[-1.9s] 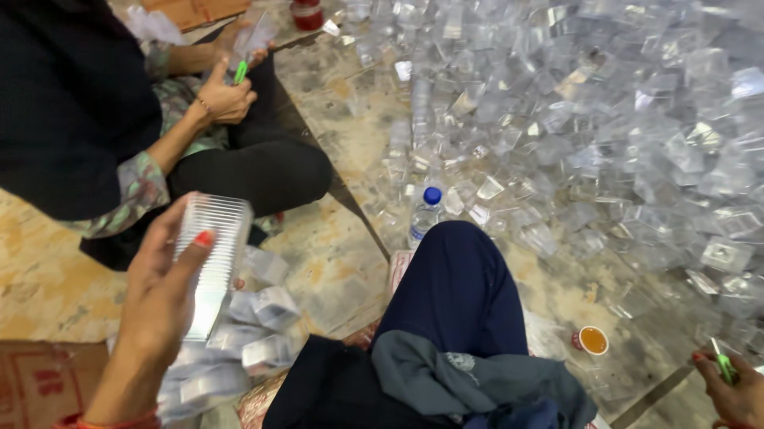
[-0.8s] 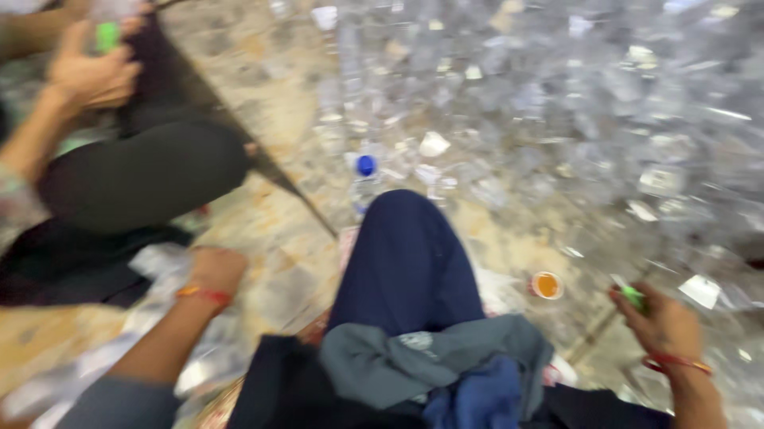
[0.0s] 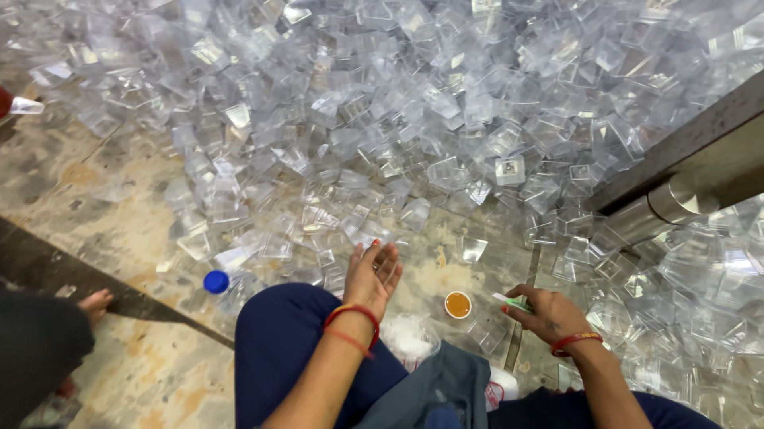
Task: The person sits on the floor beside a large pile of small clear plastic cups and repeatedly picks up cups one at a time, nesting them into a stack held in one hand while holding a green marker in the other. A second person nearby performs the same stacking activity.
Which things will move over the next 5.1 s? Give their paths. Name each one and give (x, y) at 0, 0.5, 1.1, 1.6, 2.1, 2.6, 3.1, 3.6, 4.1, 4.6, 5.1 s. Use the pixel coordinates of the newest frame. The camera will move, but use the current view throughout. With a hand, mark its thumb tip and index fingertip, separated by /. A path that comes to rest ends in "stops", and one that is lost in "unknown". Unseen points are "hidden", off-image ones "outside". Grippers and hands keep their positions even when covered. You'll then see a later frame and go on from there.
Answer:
green-handled cutter: (514, 304) (507, 303) (530, 263) (520, 264) (513, 266) (514, 266) (515, 266) (517, 265) (513, 272) (514, 269) (514, 265)
clear plastic cup stack: hidden (359, 236) (459, 247) (475, 253) (468, 254) (476, 248) (488, 248) (490, 248) (485, 243) (486, 237) (480, 250)
left hand: (375, 242)/(368, 238) (366, 230)/(364, 236) (455, 240)/(449, 227) (463, 234)/(474, 236) (462, 227)/(476, 244) (475, 236)/(480, 225) (486, 250)/(493, 222) (488, 252)/(495, 221) (487, 251)/(489, 216) (476, 228)/(487, 223) (462, 219)/(490, 245)
right hand: (503, 306)/(509, 295) (500, 307)/(503, 293) (511, 260)/(509, 251) (500, 258)/(494, 257) (495, 261)/(486, 256) (521, 251)/(505, 250) (489, 267)/(506, 270) (494, 265)/(508, 261) (496, 263)/(503, 283) (528, 251)/(520, 276) (489, 270)/(508, 273)

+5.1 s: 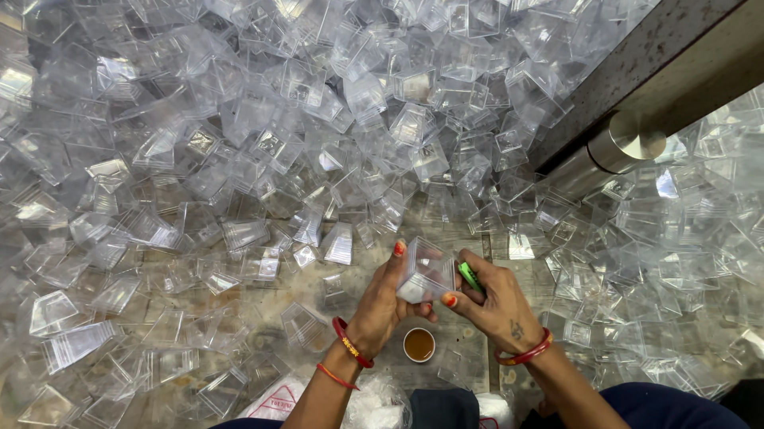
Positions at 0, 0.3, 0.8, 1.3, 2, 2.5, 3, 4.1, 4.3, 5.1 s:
green-handled cutter: (469, 275) (467, 274) (466, 280) (475, 277) (478, 263) (473, 267) (478, 259) (480, 281) (457, 276) (464, 246)
clear plastic cup stack: (426, 272) (428, 272) (426, 270) (423, 259) (418, 258) (421, 263) (428, 269) (378, 239) (402, 247) (421, 252)
left hand: (393, 247)/(436, 258) (395, 249)/(437, 258) (392, 248)/(436, 255) (391, 245)/(419, 229) (406, 253)/(411, 228) (402, 249)/(417, 234) (415, 256)/(416, 238) (360, 236)/(368, 228) (399, 247)/(397, 234) (400, 250)/(406, 231)
right hand: (443, 294)/(466, 283) (442, 295)/(463, 280) (444, 289)/(456, 285) (459, 267)/(456, 288) (451, 266)/(459, 258) (448, 266)/(445, 249) (457, 261)/(448, 249) (452, 266)/(458, 258) (436, 294)/(448, 244) (466, 254)/(450, 241)

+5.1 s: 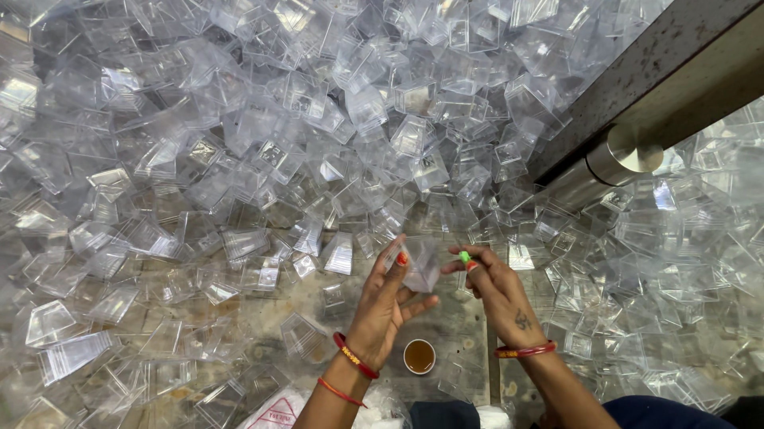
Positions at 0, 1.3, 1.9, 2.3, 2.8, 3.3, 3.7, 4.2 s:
green-handled cutter: (464, 257) (461, 291) (466, 282) (460, 284) (457, 287) (472, 275) (481, 267) (407, 245)
clear plastic cup stack: (421, 263) (424, 270) (430, 271) (428, 271) (425, 270) (333, 264) (296, 260) (260, 287)
left hand: (401, 261)/(406, 242) (429, 278)/(415, 246) (424, 272)/(421, 252) (424, 273)/(420, 252) (422, 272)/(415, 251) (293, 246)/(334, 238) (251, 243)/(276, 231) (259, 269)/(266, 248)
right hand: (466, 265)/(450, 252) (441, 283)/(448, 289) (440, 283)/(460, 292) (438, 285)/(453, 287) (442, 282)/(449, 282) (510, 233)/(497, 264) (461, 269)/(471, 257) (381, 251)/(375, 250)

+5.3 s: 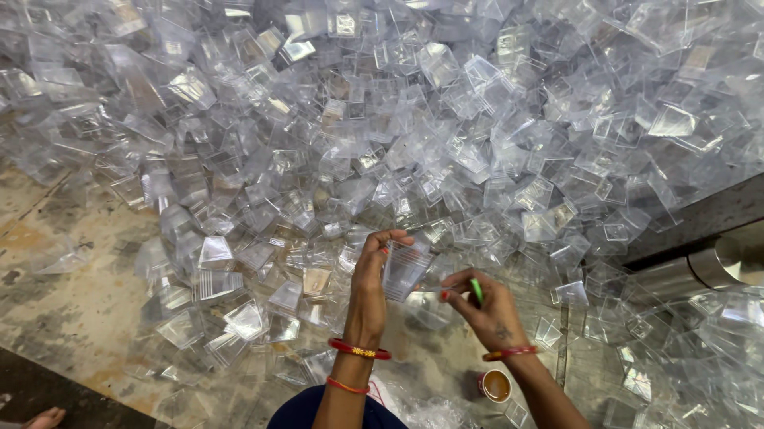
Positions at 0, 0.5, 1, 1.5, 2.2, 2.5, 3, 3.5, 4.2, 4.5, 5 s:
green-handled cutter: (476, 290) (504, 296) (503, 294) (510, 298) (479, 320) (478, 296) (473, 308) (491, 276) (475, 270) (489, 284) (481, 283)
clear plastic cup stack: (403, 269) (401, 264) (403, 267) (426, 279) (419, 285) (439, 286) (440, 293) (397, 260) (424, 286) (438, 290) (448, 298)
left hand: (380, 252)/(402, 237) (379, 255)/(397, 235) (382, 251)/(401, 238) (444, 270)/(424, 268) (431, 276)/(409, 270) (454, 304)/(436, 261) (453, 290)/(427, 255) (420, 249)/(395, 239) (438, 295)/(415, 279) (449, 303)/(427, 276) (457, 290)/(436, 281)
right hand: (442, 302)/(441, 290) (470, 298)/(470, 291) (470, 295)/(469, 287) (482, 279)/(476, 271) (435, 319)/(438, 304) (455, 277)/(452, 258) (463, 272)/(453, 286) (459, 283)/(464, 273) (455, 276)/(466, 279) (463, 282)/(459, 287) (463, 288)/(461, 292)

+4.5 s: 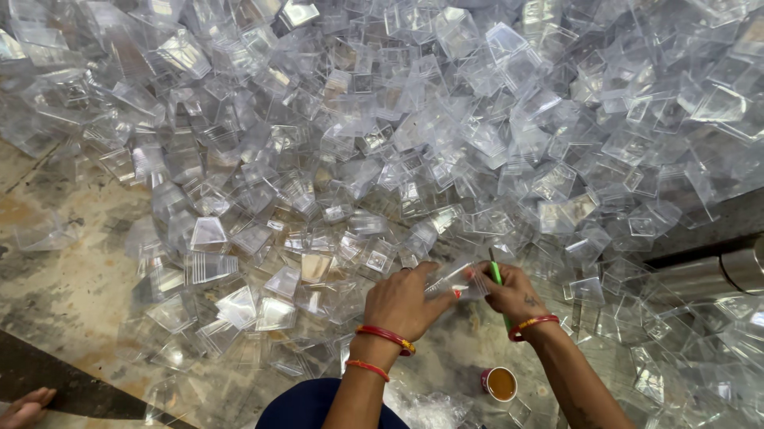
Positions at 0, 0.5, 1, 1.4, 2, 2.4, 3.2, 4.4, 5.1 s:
green-handled cutter: (498, 278) (489, 276) (488, 277) (483, 277) (513, 238) (519, 263) (547, 249) (560, 285) (562, 290)
clear plastic cup stack: (444, 284) (454, 291) (454, 293) (447, 294) (450, 267) (466, 268) (472, 273) (474, 289) (479, 296)
left hand: (455, 298)/(433, 267) (464, 285)/(442, 273) (466, 283)/(438, 276) (467, 289)/(444, 272) (473, 266)/(448, 245) (486, 278)/(462, 236) (491, 277)/(472, 244) (500, 272)/(483, 249) (508, 278)/(492, 257)
right hand: (470, 274)/(466, 279) (471, 280)/(467, 284) (468, 282)/(464, 285) (470, 263)/(467, 269) (490, 234)/(500, 227) (486, 256)/(483, 268) (525, 236)/(515, 227) (546, 268)/(517, 273) (525, 278)/(514, 251)

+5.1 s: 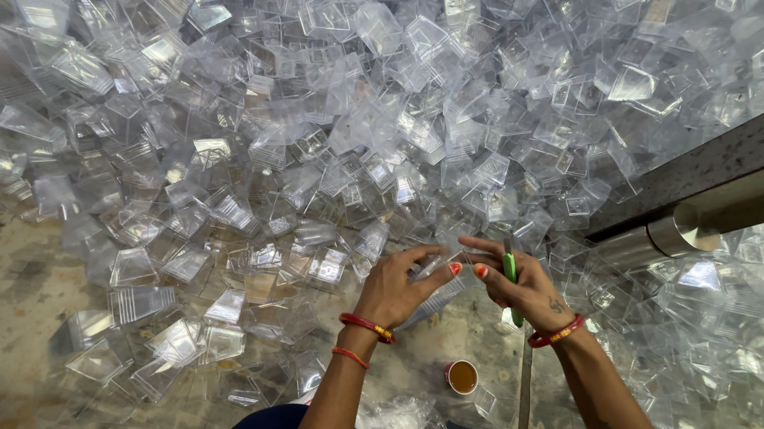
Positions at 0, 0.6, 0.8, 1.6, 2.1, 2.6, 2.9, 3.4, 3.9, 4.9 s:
green-handled cutter: (511, 274) (509, 268) (506, 251) (479, 258) (501, 179) (521, 234) (487, 262) (509, 260) (510, 262) (520, 194)
clear plastic cup stack: (432, 292) (429, 289) (421, 284) (436, 284) (433, 271) (434, 278) (435, 281) (421, 275) (429, 285) (428, 282)
left hand: (456, 271)/(443, 251) (442, 260)/(428, 247) (435, 259)/(415, 254) (462, 287)/(451, 244) (451, 267)/(432, 242) (455, 266)/(434, 231) (457, 273)/(442, 238) (438, 262)/(423, 234) (454, 286)/(443, 255) (443, 263)/(427, 245)
right hand: (475, 268)/(464, 241) (477, 260)/(469, 246) (473, 248)/(479, 238) (460, 259)/(455, 239) (494, 192)/(500, 172) (491, 221)/(484, 209) (466, 257)/(452, 240) (476, 261)/(468, 249) (489, 264)/(486, 261) (488, 190)/(498, 186)

